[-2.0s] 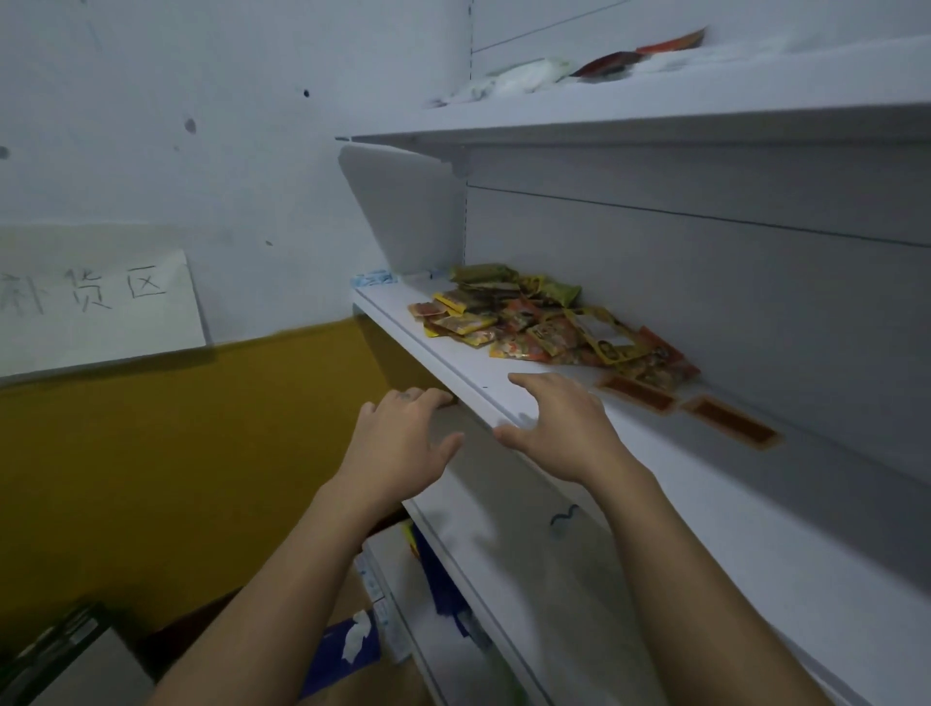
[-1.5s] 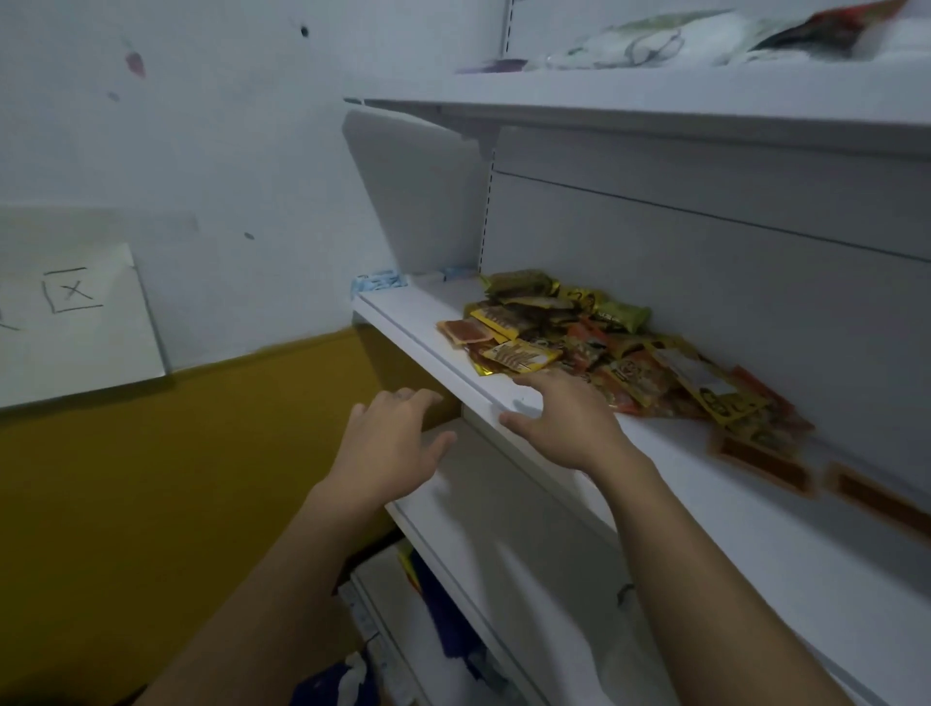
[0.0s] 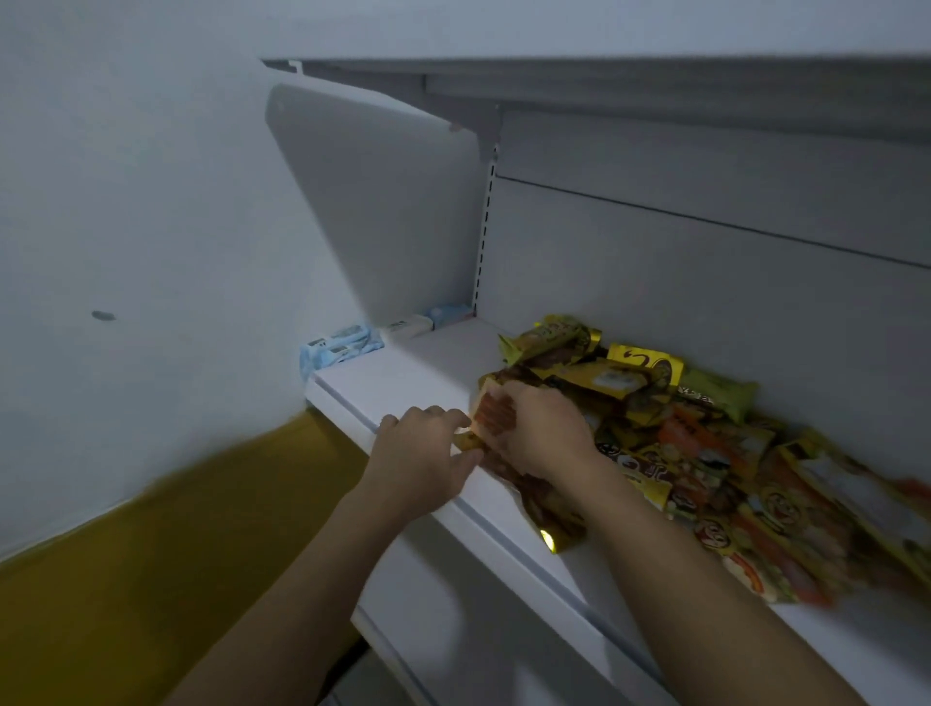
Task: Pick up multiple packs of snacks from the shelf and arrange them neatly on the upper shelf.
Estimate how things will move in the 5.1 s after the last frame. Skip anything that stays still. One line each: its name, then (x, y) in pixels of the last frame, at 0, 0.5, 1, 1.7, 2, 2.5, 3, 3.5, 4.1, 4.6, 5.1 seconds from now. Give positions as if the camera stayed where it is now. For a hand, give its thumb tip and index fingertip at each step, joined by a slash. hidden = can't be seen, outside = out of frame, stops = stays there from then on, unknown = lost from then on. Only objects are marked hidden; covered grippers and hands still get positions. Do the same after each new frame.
orange-edged clear pack of spicy sticks: (493, 413) (589, 384) (767, 454) outside outside outside outside outside outside outside outside
left hand: (482, 442)/(468, 414) (588, 414)/(574, 421) (757, 472)/(746, 456) outside outside outside outside outside outside outside outside
right hand: (494, 429)/(495, 390) (602, 416)/(607, 378) (753, 505)/(799, 462) outside outside outside outside outside outside outside outside

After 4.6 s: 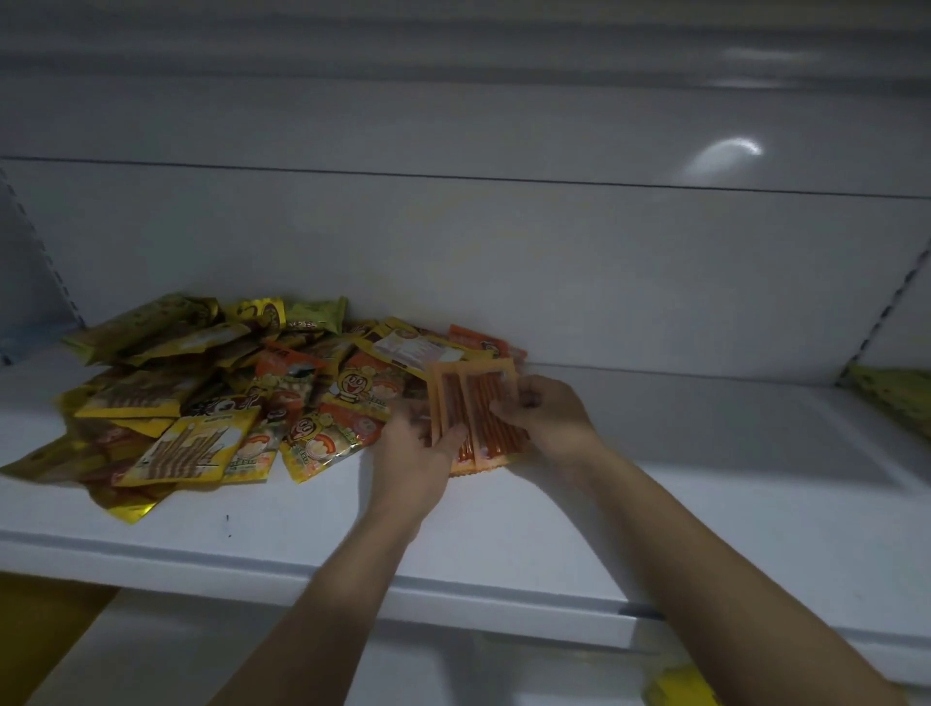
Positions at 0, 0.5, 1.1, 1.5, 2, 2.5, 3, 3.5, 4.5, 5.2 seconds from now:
orange-edged clear pack of spicy sticks: (438, 410) (463, 411) (645, 445) outside hidden hidden hidden outside outside outside
orange-edged clear pack of spicy sticks: (457, 415) (481, 420) (679, 461) outside hidden hidden hidden outside outside outside
orange-edged clear pack of spicy sticks: (493, 412) (533, 425) (743, 475) outside hidden hidden hidden outside outside outside
left hand: (460, 424)/(443, 409) (487, 436)/(475, 412) (667, 481)/(657, 461) outside unknown
right hand: (492, 408)/(496, 399) (512, 430)/(536, 413) (716, 498)/(757, 473) outside unknown

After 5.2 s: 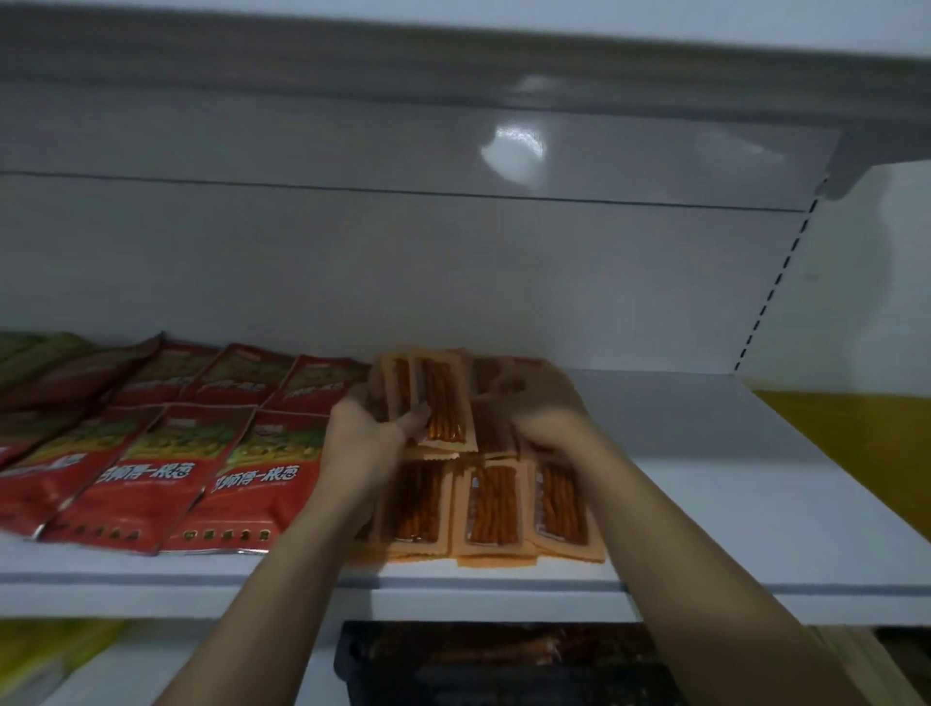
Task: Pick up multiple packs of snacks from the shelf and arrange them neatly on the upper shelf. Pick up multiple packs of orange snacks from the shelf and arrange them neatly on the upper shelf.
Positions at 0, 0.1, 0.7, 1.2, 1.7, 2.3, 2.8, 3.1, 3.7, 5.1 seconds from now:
orange-edged clear pack of spicy sticks: (399, 390) (411, 388) (468, 402) (453, 430) (484, 479) (499, 502) (495, 509) hidden hidden hidden
orange-edged clear pack of spicy sticks: (444, 400) (458, 397) (546, 402) (535, 422) (538, 414) (538, 414) (538, 414) (538, 414) hidden hidden
orange-edged clear pack of spicy sticks: (509, 378) (511, 378) (524, 375) (533, 373) (533, 373) (533, 373) (533, 373) (533, 373) hidden hidden
left hand: (426, 401)/(410, 388) (441, 399)/(426, 387) (473, 395)/(456, 382) (460, 425)/(424, 401) (503, 498)/(497, 447) (515, 524)/(505, 484) (493, 517)/(480, 464) (290, 520)/(275, 458) outside outside
right hand: (479, 389)/(484, 390) (489, 357)/(497, 357) (544, 400)/(553, 389) (530, 403)/(524, 398) (485, 460)/(483, 428) (541, 507)/(534, 477) (517, 487)/(515, 438) (310, 505)/(323, 414) outside outside

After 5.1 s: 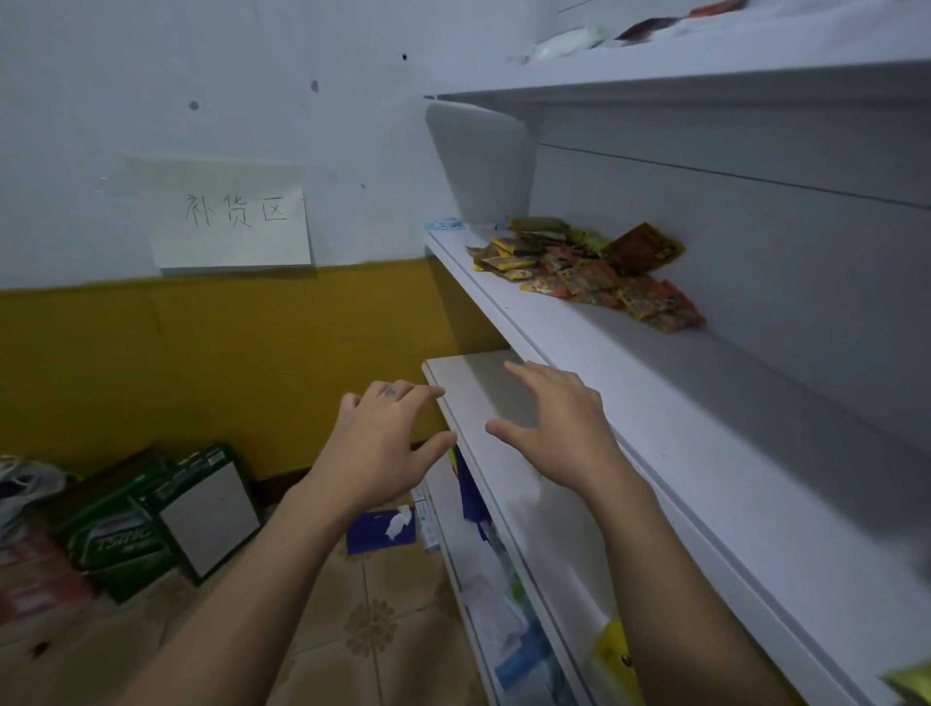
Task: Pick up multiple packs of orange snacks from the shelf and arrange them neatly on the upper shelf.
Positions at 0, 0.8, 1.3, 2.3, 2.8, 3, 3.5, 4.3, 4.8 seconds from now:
bunch of small orange cartoon snack bags: hidden (539, 245) (539, 245) (563, 257) (577, 225) (571, 244) (553, 283) (551, 249) (544, 248)
bunch of small orange cartoon snack bags: hidden (514, 246) (538, 259) (575, 279) (598, 273) (609, 275) (600, 274) (588, 284) (591, 282)
large yellow snack pouch: (642, 249) (642, 249) (621, 224) (626, 250) stops
left hand: (460, 422)/(446, 373) (431, 295)/(437, 276) (502, 277)/(510, 262) (560, 266)/(555, 248) (577, 218)/(581, 212) (575, 239)/(579, 232) (559, 279)/(563, 278) (559, 240)/(558, 237) (554, 241)/(553, 233)
right hand: (485, 411)/(507, 351) (450, 309)/(475, 280) (529, 272)/(548, 273) (570, 283)/(611, 268) (594, 274)/(636, 247) (608, 275)/(624, 259) (605, 270)/(612, 262) (588, 281)/(615, 284) (590, 271)/(610, 279)

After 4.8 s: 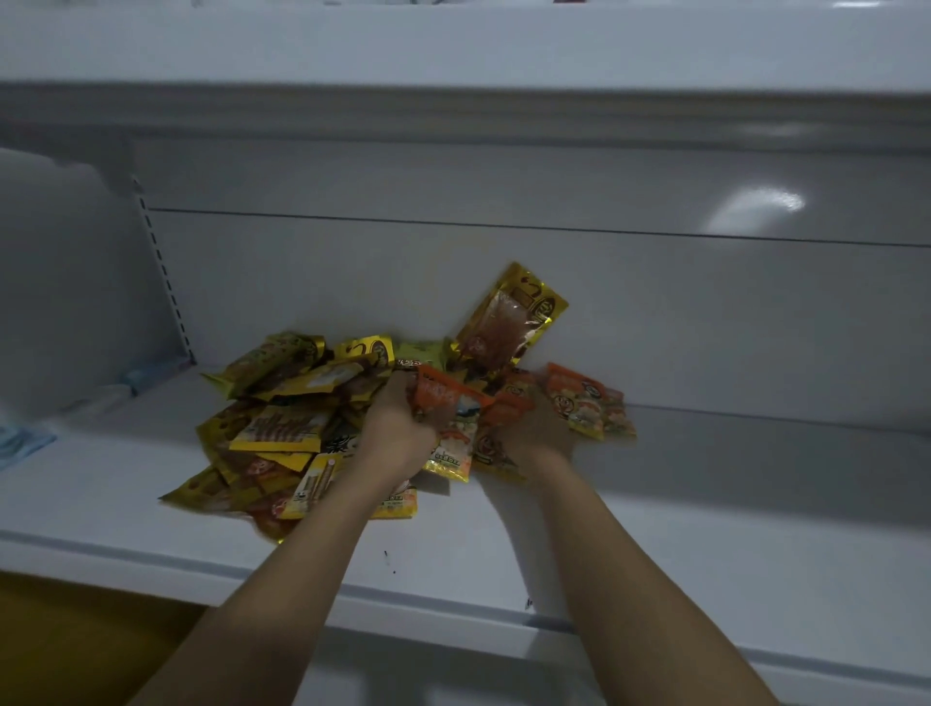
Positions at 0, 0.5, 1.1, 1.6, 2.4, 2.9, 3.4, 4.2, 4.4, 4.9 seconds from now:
bunch of small orange cartoon snack bags: (449, 421) (432, 425) (477, 406) (533, 394) (491, 415) (487, 419) (492, 424) (561, 441) (612, 431) (836, 477)
bunch of small orange cartoon snack bags: (505, 422) (491, 430) (578, 414) (587, 408) (535, 411) (535, 419) (540, 422) (582, 480) (629, 490) (855, 556)
bunch of small orange cartoon snack bags: (585, 400) (585, 400) hidden hidden (563, 394) (578, 399) (619, 367) (618, 418) (686, 442) outside
left hand: (452, 399)/(434, 384) (431, 405)/(416, 380) (475, 386)/(464, 380) (541, 366)/(528, 345) (531, 418)/(467, 385) (530, 427)/(469, 394) (546, 430)/(478, 400) (577, 407)/(558, 398) (642, 425)/(623, 403) (896, 473)/(863, 445)
right hand: (495, 408)/(514, 401) (480, 400)/(483, 410) (573, 412)/(570, 357) (567, 388)/(565, 349) (575, 388)/(567, 384) (582, 417)/(597, 386) (635, 384)/(657, 322) (622, 428)/(617, 422) (698, 451)/(692, 441) outside

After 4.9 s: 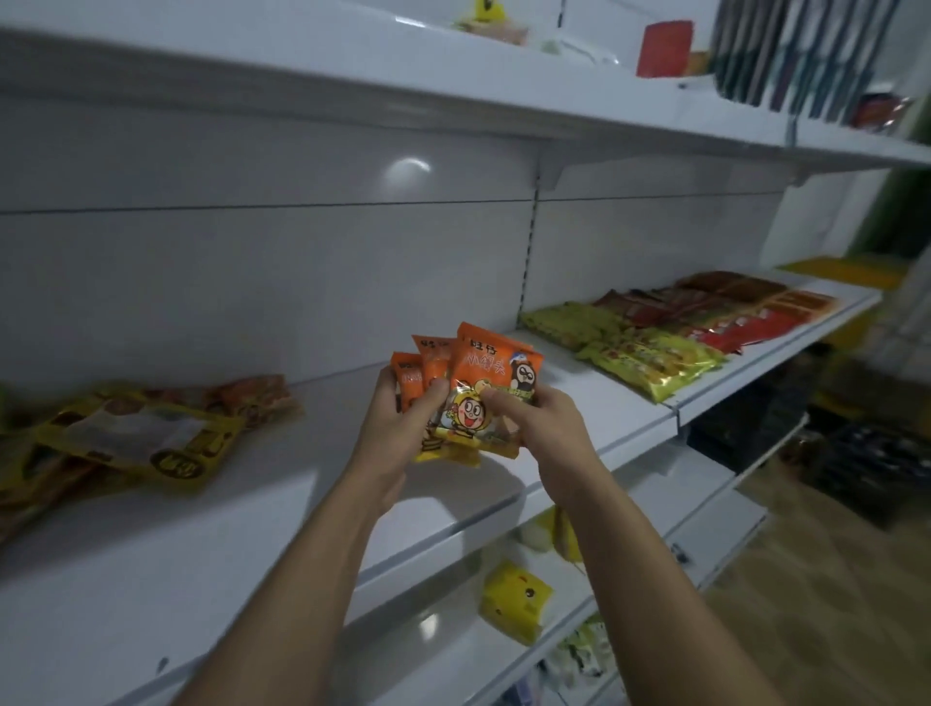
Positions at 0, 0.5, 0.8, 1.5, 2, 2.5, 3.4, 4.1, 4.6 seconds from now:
bunch of small orange cartoon snack bags: (415, 393) (579, 380) (557, 381) (402, 359) (387, 369) (387, 369) (387, 369) (391, 363) (392, 371)
bunch of small orange cartoon snack bags: (445, 444) (590, 425) (576, 423) hidden hidden hidden hidden hidden hidden
bunch of small orange cartoon snack bags: (489, 389) (647, 383) (616, 376) (487, 338) (496, 328) (505, 330) (514, 330) stops
left hand: (444, 376)/(431, 361) (609, 365)/(585, 351) (585, 361)/(557, 357) (418, 338)/(379, 345) (476, 347)/(465, 336) (498, 344)/(480, 338) (500, 371)/(497, 368) (409, 360)/(370, 356) (409, 361)/(382, 350)
right hand: (482, 392)/(483, 388) (652, 380)/(651, 371) (624, 377)/(624, 368) (480, 336)/(482, 340) (496, 329)/(496, 331) (514, 319)/(525, 319) (500, 366)/(497, 360) (445, 347)/(430, 334) (441, 334)/(425, 327)

